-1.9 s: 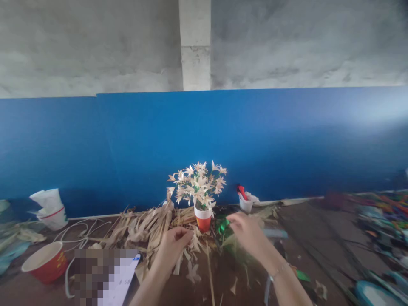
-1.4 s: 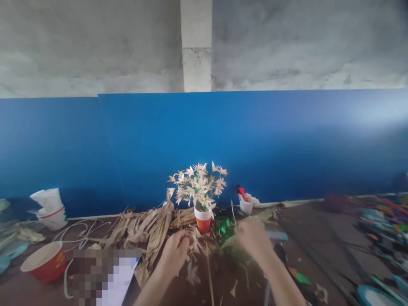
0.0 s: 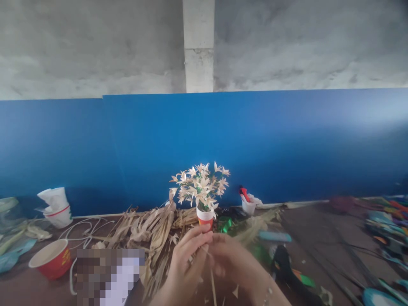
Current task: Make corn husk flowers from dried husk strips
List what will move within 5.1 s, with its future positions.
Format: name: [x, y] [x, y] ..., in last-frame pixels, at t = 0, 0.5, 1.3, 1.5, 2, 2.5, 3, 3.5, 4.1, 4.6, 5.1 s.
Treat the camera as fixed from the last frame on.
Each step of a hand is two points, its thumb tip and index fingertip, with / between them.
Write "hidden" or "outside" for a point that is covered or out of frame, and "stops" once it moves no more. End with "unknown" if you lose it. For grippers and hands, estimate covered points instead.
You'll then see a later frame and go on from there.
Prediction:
thin corn husk strip: [198, 241] [202, 243] [202, 240] [204, 236] [202, 237] [204, 234] [206, 236] [207, 237] [203, 236] [203, 236] [204, 240]
left hand: [202, 247]/[213, 239] [199, 242]/[205, 233] [202, 239]/[200, 239] [199, 237]/[199, 240] [205, 239]/[202, 245] [197, 232]/[193, 239] [203, 248]/[209, 233] [202, 246]/[207, 252] [199, 231]/[199, 240] [206, 237]/[205, 226] [213, 247]/[214, 251]
right hand: [204, 245]/[204, 251] [206, 243]/[203, 248] [203, 240]/[206, 248] [205, 234]/[208, 242] [209, 243]/[198, 232] [218, 233]/[213, 235] [215, 239]/[213, 246] [216, 240]/[217, 252] [207, 243]/[208, 255] [209, 237]/[204, 239] [214, 239]/[213, 248]

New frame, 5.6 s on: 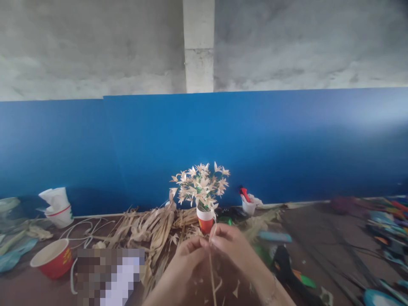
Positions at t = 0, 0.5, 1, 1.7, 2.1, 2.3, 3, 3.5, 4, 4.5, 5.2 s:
thin corn husk strip: [212, 231] [212, 231] [211, 232] [206, 235] [209, 239] [209, 238] [208, 239] [208, 245] [209, 247] [211, 243] [208, 240]
left hand: [212, 244]/[206, 251] [210, 239]/[207, 245] [209, 242]/[207, 247] [204, 234]/[204, 246] [211, 240]/[210, 255] [212, 241]/[210, 254] [208, 243]/[206, 251] [211, 250]/[204, 261] [204, 250]/[201, 257] [206, 255]/[205, 256] [212, 241]/[210, 252]
right hand: [212, 240]/[216, 246] [211, 230]/[216, 241] [214, 230]/[217, 240] [210, 234]/[206, 235] [213, 232]/[214, 242] [214, 230]/[214, 241] [212, 235]/[217, 246] [209, 240]/[214, 248] [219, 231]/[221, 242] [214, 230]/[220, 242] [210, 235]/[214, 243]

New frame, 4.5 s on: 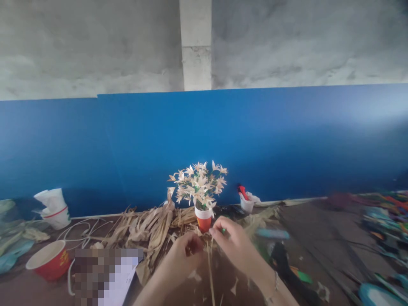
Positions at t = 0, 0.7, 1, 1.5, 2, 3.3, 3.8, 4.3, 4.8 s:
thin corn husk strip: [209, 241] [205, 238] [207, 240] [208, 237] [208, 239] [207, 240] [208, 237] [200, 238] [204, 238]
left hand: [204, 254]/[203, 255] [210, 240]/[208, 251] [211, 247]/[207, 246] [204, 243]/[208, 245] [210, 241]/[211, 257] [208, 241]/[205, 241] [207, 242]/[205, 243] [203, 235]/[201, 247] [198, 251]/[201, 248]
right hand: [212, 228]/[218, 240] [208, 233]/[212, 242] [207, 231]/[211, 239] [208, 229]/[211, 239] [214, 236]/[210, 239] [213, 238]/[209, 242] [213, 235]/[211, 238] [212, 256]/[209, 260] [210, 246]/[213, 254]

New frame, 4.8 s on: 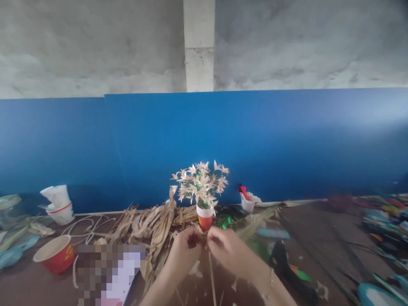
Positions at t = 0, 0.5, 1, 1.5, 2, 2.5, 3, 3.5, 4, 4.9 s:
left hand: [199, 248]/[202, 245] [201, 239]/[203, 241] [202, 239]/[205, 240] [201, 238]/[202, 238] [204, 236]/[203, 240] [200, 236]/[195, 239] [201, 231]/[205, 227] [203, 236]/[206, 245] [208, 238]/[207, 247] [196, 226]/[201, 226]
right hand: [212, 243]/[215, 250] [205, 230]/[204, 241] [204, 234]/[206, 244] [207, 236]/[205, 242] [206, 233]/[206, 238] [211, 234]/[209, 241] [212, 236]/[208, 241] [215, 236]/[210, 241] [217, 232]/[214, 239] [209, 241]/[205, 247]

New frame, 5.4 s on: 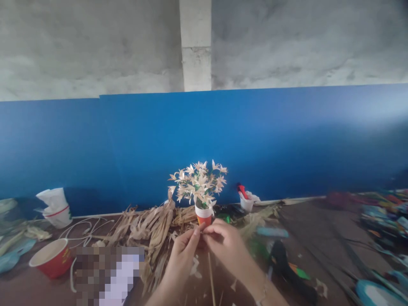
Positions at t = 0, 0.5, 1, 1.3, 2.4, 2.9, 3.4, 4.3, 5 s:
thin corn husk strip: [202, 231] [205, 236] [208, 236] [208, 236] [202, 251] hidden hidden [184, 253] [185, 254]
black hot glue gun: [280, 259] [280, 259] [280, 259] [280, 259] [218, 237] [206, 247] [213, 244] [205, 259] [204, 261]
left hand: [202, 231]/[208, 227] [207, 237]/[208, 248] [209, 243]/[211, 249] [209, 241]/[206, 250] [204, 259]/[202, 267] [201, 262]/[200, 269] [197, 266]/[202, 269] [185, 250]/[187, 255] [185, 252]/[187, 256]
right hand: [207, 234]/[202, 240] [209, 231]/[210, 238] [213, 228]/[215, 237] [212, 228]/[215, 237] [211, 242]/[209, 243] [203, 260]/[201, 256] [207, 256]/[207, 250] [204, 266]/[203, 254] [203, 267]/[201, 267]

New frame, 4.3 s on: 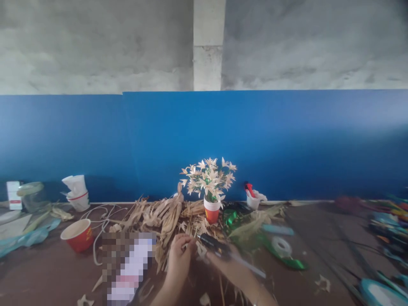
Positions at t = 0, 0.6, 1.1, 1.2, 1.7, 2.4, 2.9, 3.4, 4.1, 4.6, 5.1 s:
thin corn husk strip: [193, 241] [194, 242] [194, 242] [194, 242] [184, 235] [182, 235] [187, 237] [189, 239] [192, 239] [194, 239] [197, 242]
black hot glue gun: [214, 247] [213, 248] [213, 248] [215, 245] [258, 240] [281, 254] stops
corn husk petal piece: [201, 251] [201, 251] [201, 251] [201, 251] [201, 251] [204, 247] [200, 229] [201, 227] [198, 232] stops
left hand: [195, 238]/[196, 243] [194, 240]/[196, 244] [193, 240]/[196, 244] [194, 241]/[197, 244] [185, 233]/[186, 236] [183, 233]/[184, 235] [186, 235]/[187, 239] [191, 237]/[192, 242] [195, 238]/[196, 245] [194, 239]/[197, 245] [197, 240]/[198, 248]
right hand: [212, 254]/[211, 244] [211, 255]/[209, 255] [212, 253]/[209, 255] [212, 250]/[210, 249] [268, 258]/[257, 243] [209, 246]/[208, 248] [198, 237]/[197, 235] [198, 233]/[199, 234] [198, 234]/[197, 234] [199, 234]/[197, 235] [203, 224]/[201, 231]

